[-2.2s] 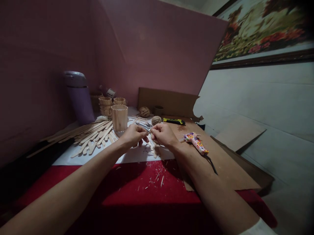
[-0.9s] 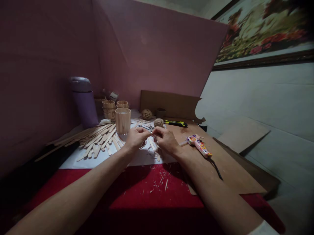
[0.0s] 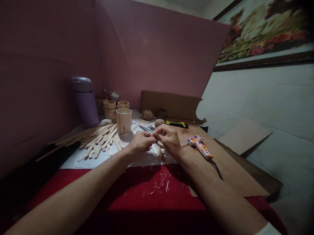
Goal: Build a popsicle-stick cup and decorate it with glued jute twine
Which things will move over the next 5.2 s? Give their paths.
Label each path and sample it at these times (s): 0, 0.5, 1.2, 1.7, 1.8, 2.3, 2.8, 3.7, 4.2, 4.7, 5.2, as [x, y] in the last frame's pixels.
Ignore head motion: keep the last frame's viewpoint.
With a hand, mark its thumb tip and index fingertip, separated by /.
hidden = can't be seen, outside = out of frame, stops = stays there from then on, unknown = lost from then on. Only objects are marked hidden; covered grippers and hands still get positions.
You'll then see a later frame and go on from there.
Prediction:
left hand: [160, 140]/[154, 142] [153, 131]/[148, 134] [155, 136]/[151, 136] [156, 136]/[153, 137] [156, 137]/[153, 137] [158, 134]/[154, 137] [159, 133]/[152, 137] [155, 130]/[149, 134] [162, 136]/[156, 139] [159, 133]/[151, 137] [156, 133]/[154, 133]
right hand: [152, 132]/[157, 137] [149, 133]/[152, 135] [155, 137]/[153, 139] [155, 133]/[155, 137] [156, 133]/[155, 136] [156, 132]/[156, 136] [162, 126]/[160, 130] [153, 131]/[156, 136] [154, 129]/[157, 132] [154, 130]/[156, 134] [155, 128]/[161, 131]

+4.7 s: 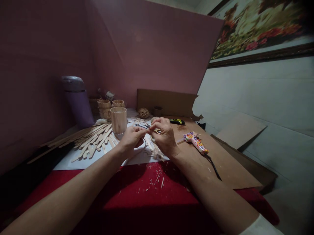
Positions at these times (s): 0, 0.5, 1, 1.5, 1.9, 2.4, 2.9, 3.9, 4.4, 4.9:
left hand: [153, 131]/[146, 135] [150, 131]/[148, 130] [150, 129]/[142, 134] [146, 130]/[139, 133] [150, 131]/[143, 135] [148, 130]/[143, 134] [153, 132]/[148, 135] [152, 129]/[146, 133] [148, 131]/[146, 133] [148, 128]/[143, 132]
right hand: [148, 128]/[151, 132] [149, 126]/[155, 129] [147, 127]/[152, 130] [148, 130]/[152, 131] [149, 130]/[153, 130] [147, 131]/[151, 126] [148, 128]/[150, 131] [148, 128]/[150, 131] [149, 130]/[152, 132] [147, 131]/[150, 123]

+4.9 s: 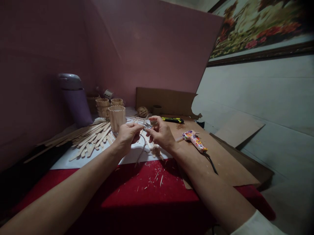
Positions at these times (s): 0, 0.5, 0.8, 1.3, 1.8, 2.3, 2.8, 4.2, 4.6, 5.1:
left hand: [146, 126]/[141, 130] [146, 127]/[141, 130] [150, 129]/[145, 132] [153, 130]/[149, 133] [152, 129]/[146, 132] [148, 127]/[143, 130] [151, 130]/[143, 135] [149, 128]/[146, 130] stops
right hand: [146, 129]/[148, 122] [149, 128]/[149, 131] [150, 123]/[151, 127] [150, 123]/[152, 127] [152, 120]/[153, 123] [153, 120]/[152, 125] [148, 123]/[149, 127] [148, 126]/[150, 127] [147, 128]/[149, 129] [145, 128]/[149, 130]

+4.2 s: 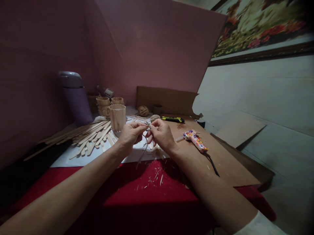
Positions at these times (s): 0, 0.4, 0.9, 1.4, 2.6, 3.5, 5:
right hand: [148, 125]/[151, 127] [147, 127]/[150, 128] [146, 127]/[149, 129] [145, 130]/[149, 127] [146, 126]/[151, 132] [149, 121]/[151, 128] [147, 124]/[150, 126]

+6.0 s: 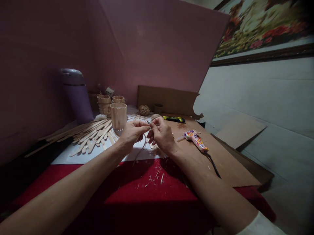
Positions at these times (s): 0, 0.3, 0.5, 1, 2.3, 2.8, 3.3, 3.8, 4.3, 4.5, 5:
left hand: [153, 127]/[151, 129] [153, 127]/[149, 130] [154, 128]/[150, 132] [154, 131]/[152, 130] [146, 124]/[145, 127] [149, 120]/[147, 125] [150, 120]/[147, 125] [148, 121]/[145, 126] [149, 121]/[146, 127] [149, 120]/[146, 127] [154, 122]/[147, 129]
right hand: [149, 123]/[152, 125] [150, 123]/[153, 124] [151, 123]/[152, 125] [152, 123]/[153, 126] [148, 124]/[148, 129] [147, 120]/[152, 126] [147, 122]/[151, 126] [149, 126]/[146, 126] [150, 128]/[145, 125] [148, 126]/[146, 125] [150, 120]/[150, 125]

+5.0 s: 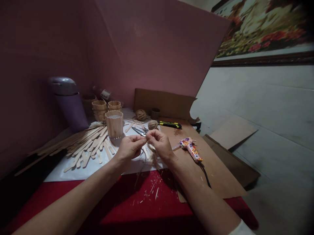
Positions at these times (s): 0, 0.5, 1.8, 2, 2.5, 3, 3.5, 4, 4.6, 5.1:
length of jute twine: [146, 138] [145, 138] [143, 142] [143, 144] [143, 145] [145, 146] [146, 143] [145, 139] [146, 139] [148, 141]
left hand: [151, 138]/[144, 144] [147, 136]/[140, 142] [146, 139]/[142, 141] [145, 135]/[140, 139] [143, 135]/[139, 138] [147, 137]/[142, 141] [145, 137]/[141, 140] [147, 138]/[142, 141] [148, 137]/[145, 140] [152, 139]/[148, 141]
right hand: [146, 134]/[147, 138] [150, 132]/[149, 137] [146, 140]/[143, 142] [144, 140]/[143, 143] [145, 138]/[144, 143] [147, 139]/[143, 142] [147, 141]/[144, 140] [147, 140]/[145, 141] [147, 136]/[148, 138] [147, 134]/[148, 138]

